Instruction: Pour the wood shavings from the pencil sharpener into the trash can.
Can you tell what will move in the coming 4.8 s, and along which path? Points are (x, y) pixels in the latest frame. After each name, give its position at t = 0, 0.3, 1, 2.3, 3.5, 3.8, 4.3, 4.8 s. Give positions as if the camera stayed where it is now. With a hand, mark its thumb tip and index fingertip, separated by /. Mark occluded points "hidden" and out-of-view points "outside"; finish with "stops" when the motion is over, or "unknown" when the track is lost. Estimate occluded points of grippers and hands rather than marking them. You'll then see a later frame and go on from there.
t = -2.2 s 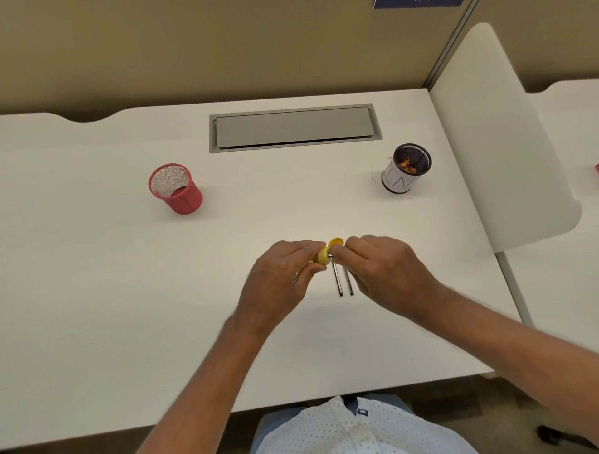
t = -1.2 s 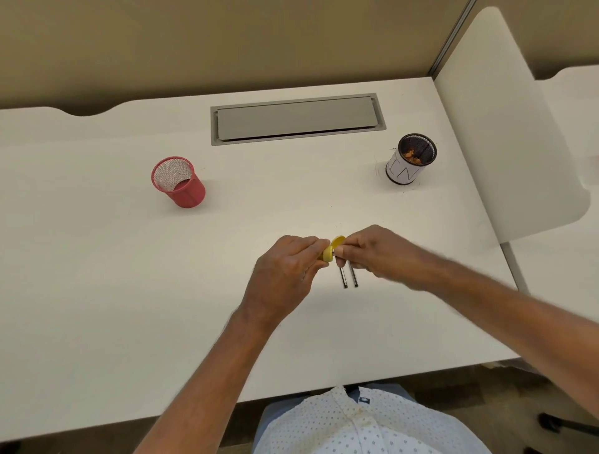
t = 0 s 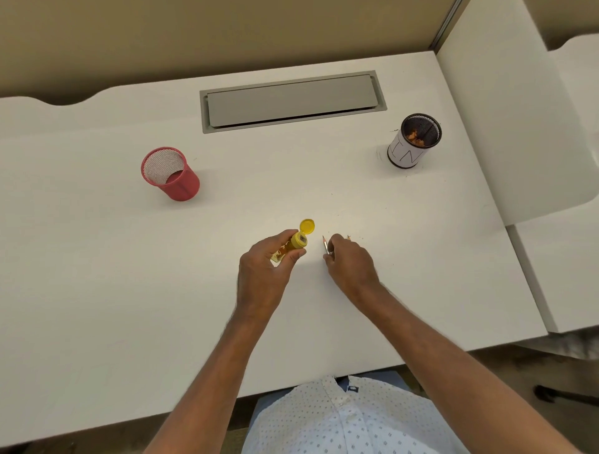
yellow translucent sharpener body: (284, 251) (282, 250) (331, 201) (404, 141) (406, 126) (406, 125) (397, 133) (402, 130)
yellow sharpener cap with flip lid: (300, 237) (299, 235) (348, 191) (417, 141) (431, 129) (439, 123) (395, 196) (388, 209)
left hand: (302, 251)/(294, 230) (301, 248)/(293, 228) (352, 201)/(349, 180) (421, 141)/(416, 129) (420, 128)/(410, 115) (420, 126)/(409, 116) (411, 136)/(404, 121) (413, 134)/(410, 117)
right hand: (330, 255)/(333, 253) (328, 255)/(332, 254) (365, 182)/(354, 173) (416, 139)/(419, 126) (433, 129)/(434, 113) (438, 127)/(447, 111) (392, 196)/(395, 186) (391, 192)/(397, 183)

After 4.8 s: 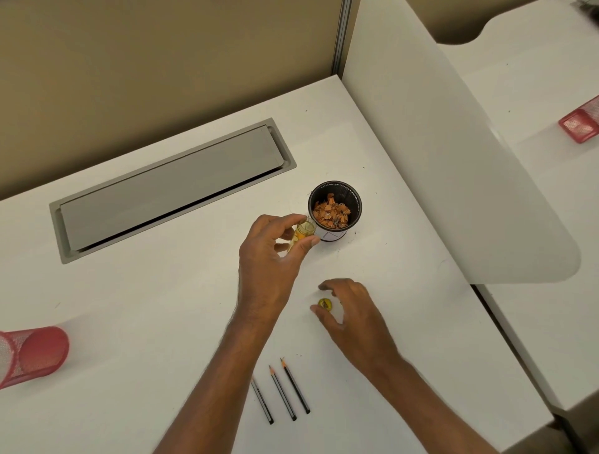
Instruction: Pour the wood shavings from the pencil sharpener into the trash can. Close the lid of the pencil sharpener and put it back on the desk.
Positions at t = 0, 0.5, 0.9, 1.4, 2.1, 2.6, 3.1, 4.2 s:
yellow translucent sharpener body: (299, 233) (349, 229) (351, 209) (353, 210) (297, 260) (271, 306) (258, 327) (246, 323)
yellow sharpener cap with flip lid: (325, 305) (325, 305) (325, 305) (325, 305) (325, 305) (320, 303) (276, 308) (259, 306)
left hand: (316, 235)/(305, 214) (333, 228)/(320, 203) (343, 224)/(316, 185) (343, 225)/(316, 187) (308, 265)/(303, 248) (286, 313)/(279, 294) (275, 329)/(266, 309) (261, 319)/(253, 301)
right hand: (316, 301)/(322, 281) (347, 239)/(356, 219) (353, 221)/(352, 201) (353, 218)/(354, 198) (314, 294)/(317, 271) (317, 307)/(315, 295) (277, 320)/(287, 316) (254, 315)/(257, 298)

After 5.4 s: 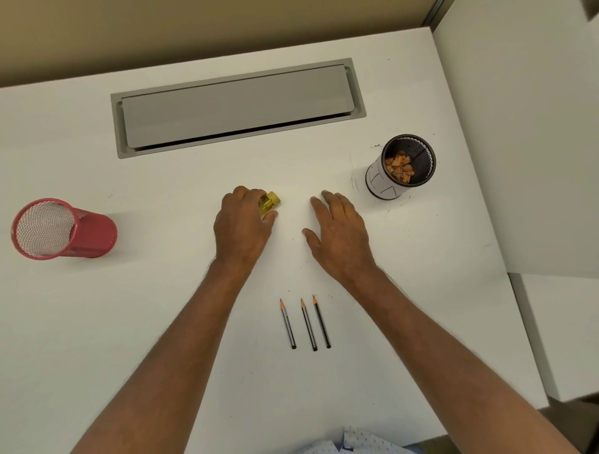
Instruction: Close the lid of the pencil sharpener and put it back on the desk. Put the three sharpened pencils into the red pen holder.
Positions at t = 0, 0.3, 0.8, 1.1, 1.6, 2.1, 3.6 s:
black and silver pencil: (287, 324) (287, 324) (287, 324) (282, 318) (253, 338) (79, 304) (41, 244)
black and silver pencil: (309, 325) (309, 325) (309, 325) (309, 325) (300, 318) (127, 281) hidden
black and silver pencil: (322, 322) (322, 322) (322, 322) (327, 321) (306, 314) (123, 274) hidden
left hand: (274, 211)/(259, 194) (268, 227)/(247, 205) (290, 320)/(275, 321) (280, 326)/(275, 342) (249, 351)/(251, 353) (74, 307)/(72, 297) (2, 232)/(5, 220)
right hand: (309, 229)/(319, 198) (314, 242)/(326, 205) (325, 323)/(335, 319) (329, 328)/(337, 326) (310, 331)/(315, 323) (122, 291)/(107, 285) (37, 223)/(34, 208)

